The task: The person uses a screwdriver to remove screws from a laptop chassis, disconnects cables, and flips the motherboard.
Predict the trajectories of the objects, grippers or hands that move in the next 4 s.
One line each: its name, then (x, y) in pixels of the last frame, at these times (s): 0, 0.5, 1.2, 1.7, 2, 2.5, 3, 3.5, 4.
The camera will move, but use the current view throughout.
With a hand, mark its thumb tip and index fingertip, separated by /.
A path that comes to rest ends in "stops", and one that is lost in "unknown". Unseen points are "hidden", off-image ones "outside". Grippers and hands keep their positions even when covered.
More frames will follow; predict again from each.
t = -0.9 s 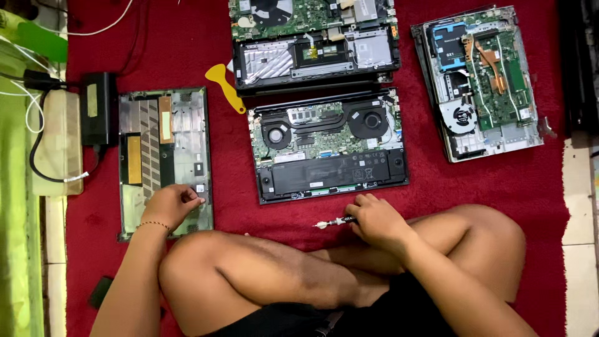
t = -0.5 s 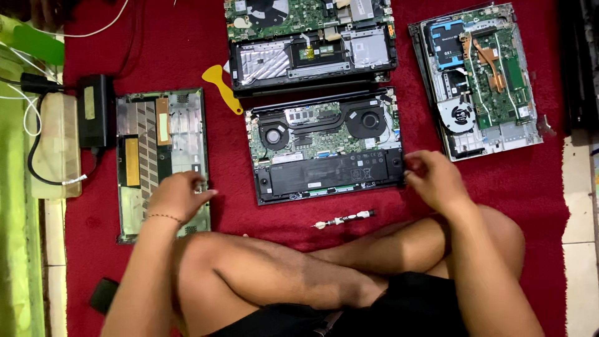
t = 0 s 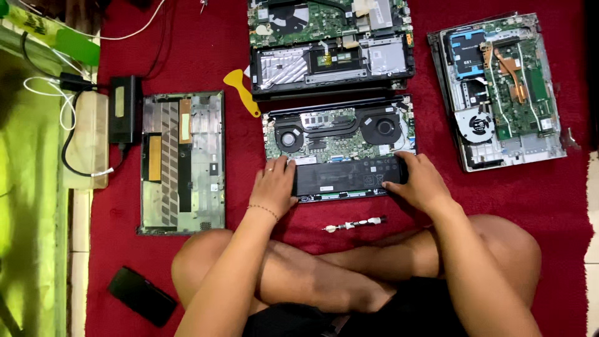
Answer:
small black and white screwdriver: (356, 225) (356, 225) (356, 225) (356, 225) (360, 220) (355, 153) (348, 154) hidden hidden
left hand: (296, 203)/(290, 161) (297, 200)/(299, 165) (302, 199)/(296, 169) (319, 204)/(314, 182) (328, 197)/(332, 186) (335, 195)/(339, 181) (338, 197)/(342, 182) (335, 194)/(340, 181) (327, 190)/(335, 190)
right hand: (387, 185)/(396, 153) (387, 185)/(399, 155) (392, 171)/(400, 160) (364, 217)/(362, 202) (371, 228)/(367, 220) (352, 161)/(350, 150) (349, 158)/(352, 150) (330, 165)/(337, 157) (333, 167)/(342, 154)

